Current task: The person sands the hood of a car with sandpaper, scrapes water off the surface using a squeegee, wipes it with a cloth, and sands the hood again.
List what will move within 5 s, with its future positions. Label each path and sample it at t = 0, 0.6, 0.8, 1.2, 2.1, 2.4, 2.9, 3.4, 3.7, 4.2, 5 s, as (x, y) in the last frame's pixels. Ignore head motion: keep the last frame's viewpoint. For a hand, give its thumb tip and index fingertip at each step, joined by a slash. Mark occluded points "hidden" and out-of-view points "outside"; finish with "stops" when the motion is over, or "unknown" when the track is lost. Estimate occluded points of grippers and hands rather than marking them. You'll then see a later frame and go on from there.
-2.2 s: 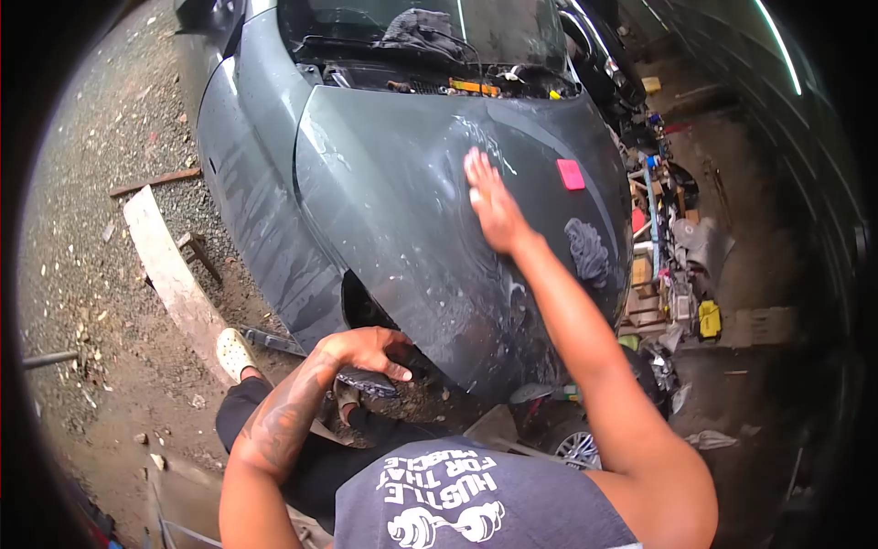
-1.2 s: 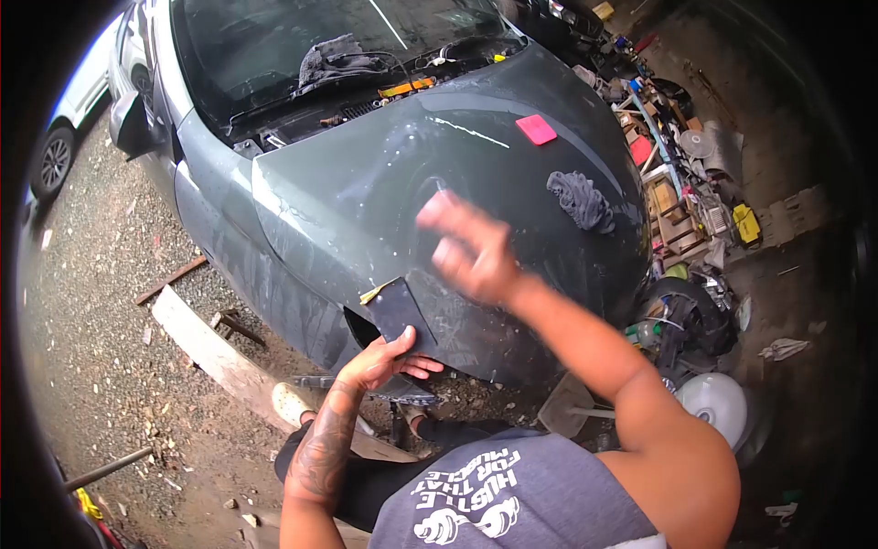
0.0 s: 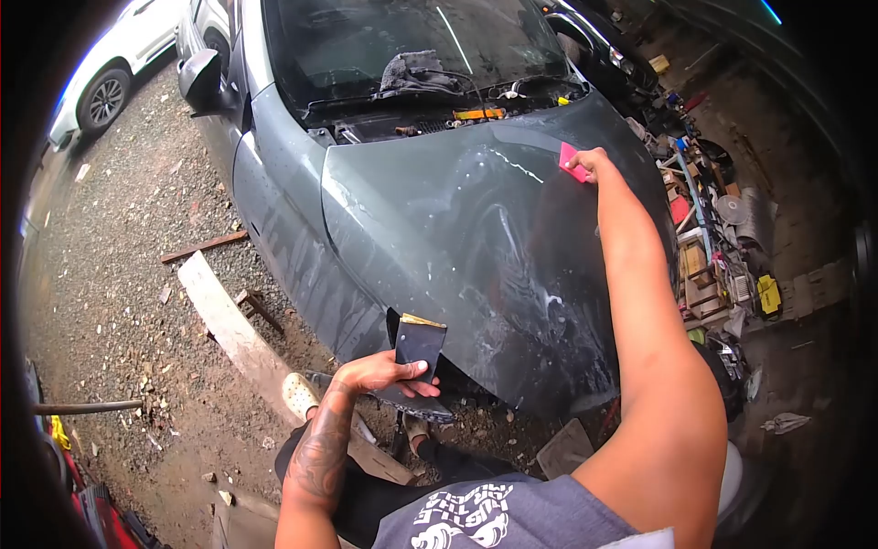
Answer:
dark folded sandpaper with yellow edge: (420, 346) (422, 342) (426, 345) (449, 353) (420, 364) (407, 395) (387, 453) (383, 426) (406, 438) (418, 435) (420, 441)
pink squeegee: (572, 162) (496, 144) (455, 234) (566, 240) (626, 222) (618, 229) (612, 217) (615, 218) stops
left hand: (426, 365)/(434, 376) (431, 357)/(435, 371) (437, 358)/(440, 373) (442, 367)/(444, 381) (407, 394)/(398, 400) (369, 447)/(396, 427) (384, 468)/(376, 465) (391, 451)/(385, 448) (408, 453)/(401, 450) (428, 435)/(424, 434) (421, 462)/(413, 448)
right hand: (566, 164)/(581, 161) (504, 156)/(504, 150) (471, 250)/(468, 239) (577, 228)/(577, 206) (624, 217)/(634, 213) (619, 222)/(633, 212) (626, 209)/(627, 203) (629, 212)/(644, 210) (626, 216)/(635, 212) (639, 224)/(640, 222) (643, 220)/(643, 218)

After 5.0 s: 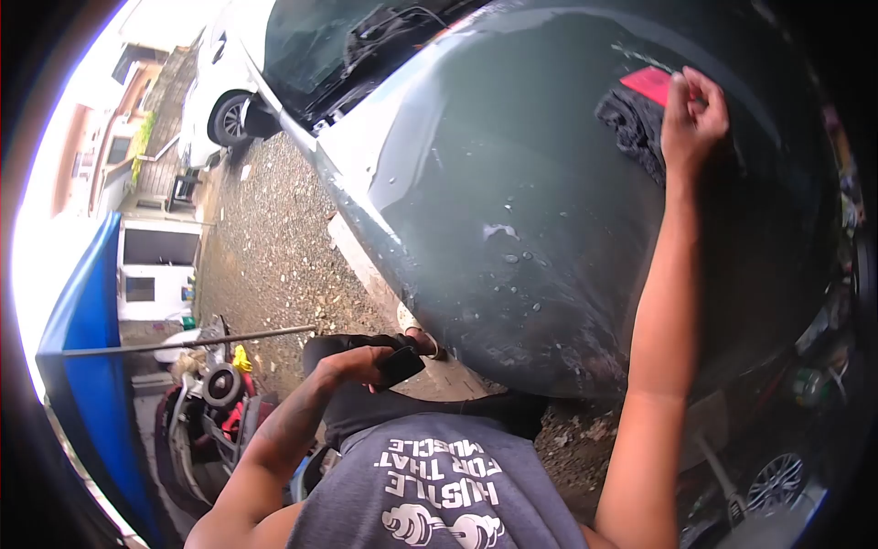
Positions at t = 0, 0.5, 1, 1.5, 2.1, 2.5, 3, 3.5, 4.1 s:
dark folded sandpaper with yellow edge: (399, 365) (406, 346) (427, 278) (373, 208) (368, 217) (379, 220) (375, 231) (376, 222) (349, 187)
left hand: (386, 382)/(394, 370) (384, 360)/(388, 343) (318, 248)/(318, 233) (368, 244)/(370, 237) (357, 238)/(352, 238) (349, 244)/(344, 240) (344, 254)/(341, 245) (346, 245)/(344, 235) (383, 288)/(386, 287)
right hand: (676, 72)/(684, 71) (402, 361)/(402, 274) (445, 308)/(411, 262) (376, 220)/(361, 184) (377, 237)/(361, 202) (385, 237)/(374, 202) (379, 249)/(367, 209) (377, 243)/(374, 201) (352, 200)/(343, 173)

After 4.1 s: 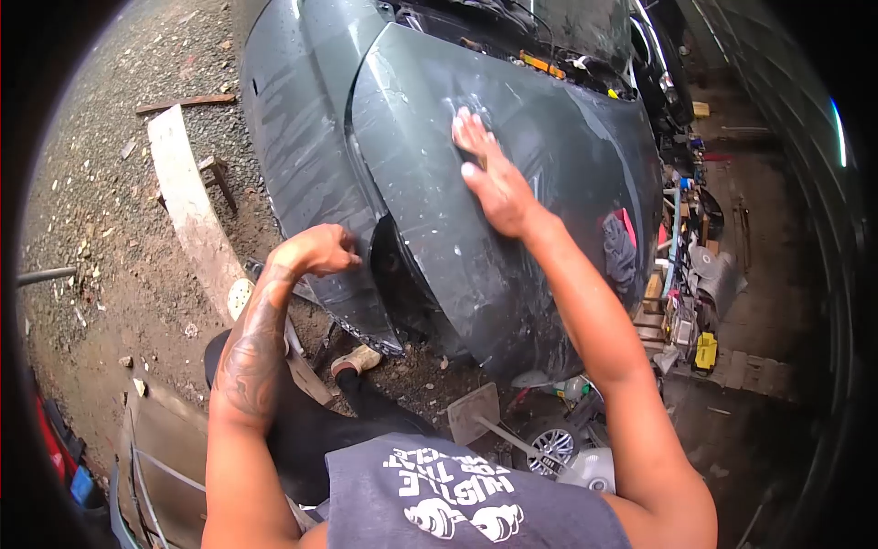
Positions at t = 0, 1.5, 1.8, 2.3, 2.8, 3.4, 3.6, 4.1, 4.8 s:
dark folded sandpaper with yellow edge: (468, 148) (468, 205) (512, 273) (507, 276) (489, 226) (498, 258) (504, 271) (495, 218) (523, 317)
left hand: (355, 269)/(344, 266) (406, 376)/(420, 366) (422, 398)/(433, 393) (427, 411)/(433, 409) (413, 373)/(392, 367) (414, 356)/(390, 350) (401, 364)/(375, 359) (409, 363)/(386, 353) unknown
right hand: (469, 168)/(459, 122) (463, 213)/(465, 156) (515, 291)/(504, 240) (509, 292)/(499, 245) (494, 248)/(484, 195) (504, 277)/(488, 226) (513, 294)/(502, 242) (499, 242)/(492, 185) (522, 339)/(517, 288)

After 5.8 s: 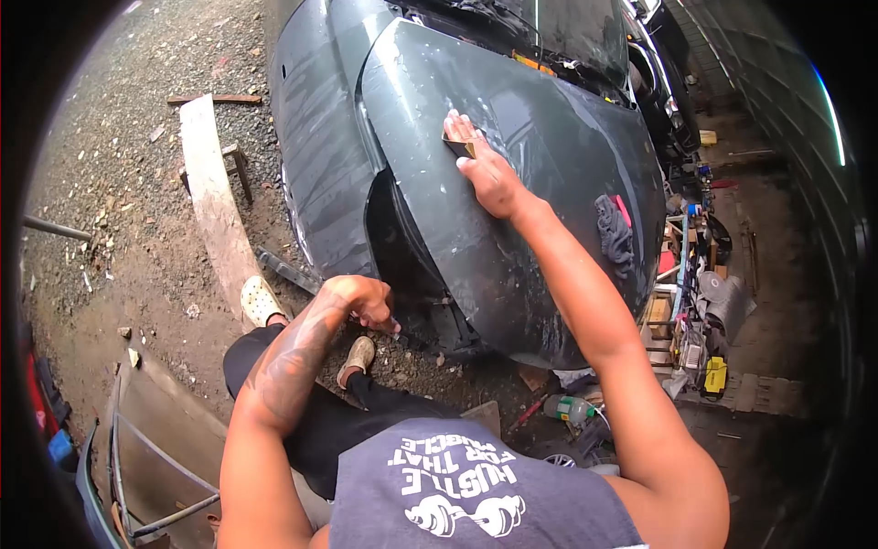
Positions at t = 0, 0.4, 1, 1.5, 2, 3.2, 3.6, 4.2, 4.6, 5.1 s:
dark folded sandpaper with yellow edge: (460, 147) (457, 143) (499, 236) (484, 222) (476, 150) (479, 172) (496, 192) (503, 185) (508, 173) (510, 222)
left hand: (394, 316)/(376, 319) (408, 296)/(399, 309) (401, 322)/(378, 320) (391, 339)/(364, 328) (394, 329)/(366, 323) (394, 283)/(410, 295) (412, 310)/(394, 307) (400, 321)/(377, 314) (403, 312)/(383, 311) (405, 305)/(390, 308)
right hand: (462, 162)/(450, 120) (459, 158)/(447, 116) (508, 256)/(487, 211) (481, 241)/(488, 188) (482, 168)/(471, 130) (489, 183)/(470, 146) (501, 208)/(487, 167) (508, 201)/(493, 164) (512, 188)/(503, 151) (512, 239)/(507, 194)

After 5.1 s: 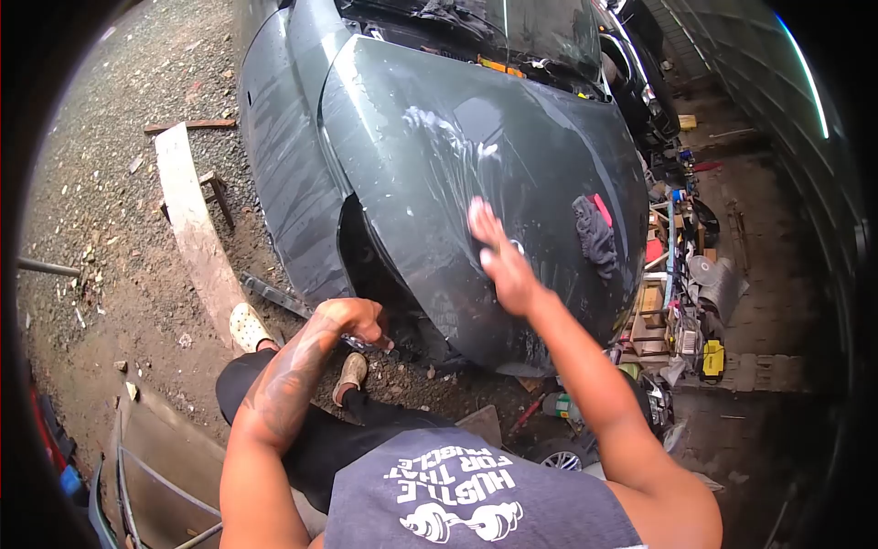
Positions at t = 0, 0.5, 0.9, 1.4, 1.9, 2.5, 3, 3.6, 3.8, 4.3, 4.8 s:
dark folded sandpaper with yellow edge: (481, 239) (485, 254) (482, 253) (478, 235) (467, 185) (493, 279) (474, 232) (465, 193) (482, 253) (467, 202) (463, 168)
left hand: (386, 327)/(372, 331) (310, 320)/(342, 331) (381, 330)/(371, 332) outside outside (397, 354)/(383, 351) (374, 362)/(367, 359) (381, 366)/(372, 362) (363, 366)/(361, 361) (377, 370)/(374, 362) (389, 370)/(381, 360)
right hand: (484, 256)/(476, 210) (486, 268)/(478, 222) (481, 249)/(467, 206) (468, 219)/(450, 181) (469, 198)/(451, 167) (484, 279)/(466, 239) (474, 239)/(459, 199) (473, 215)/(456, 179) (484, 261)/(468, 217) (476, 222)/(455, 189) (469, 191)/(450, 163)

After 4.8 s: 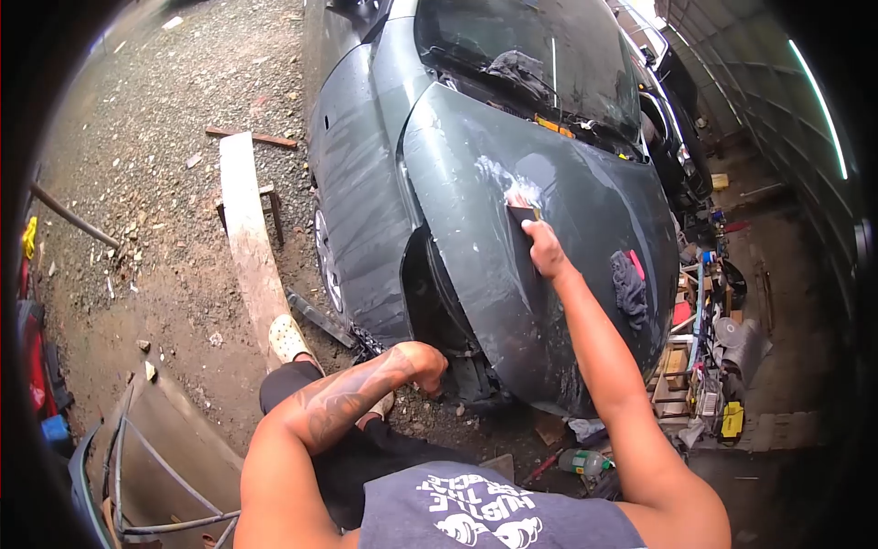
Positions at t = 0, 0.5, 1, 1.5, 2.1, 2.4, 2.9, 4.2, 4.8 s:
dark folded sandpaper with yellow edge: (523, 215) (528, 258) (534, 302) (514, 273) (499, 213) (507, 226) (496, 201) (526, 231) (545, 320)
left hand: (431, 393)/(423, 384) (439, 395)/(432, 380) (431, 390)/(426, 377) (426, 390)/(418, 375) (433, 391)/(426, 378) (424, 396)/(415, 380) (431, 386)/(425, 369) stops
right hand: (526, 236)/(511, 209) (534, 282)/(523, 257) (536, 304)/(520, 266) (518, 278)/(505, 236) (507, 230)/(486, 202) (516, 241)/(495, 211) (500, 230)/(496, 194) (528, 255)/(520, 218) (551, 318)/(537, 282)

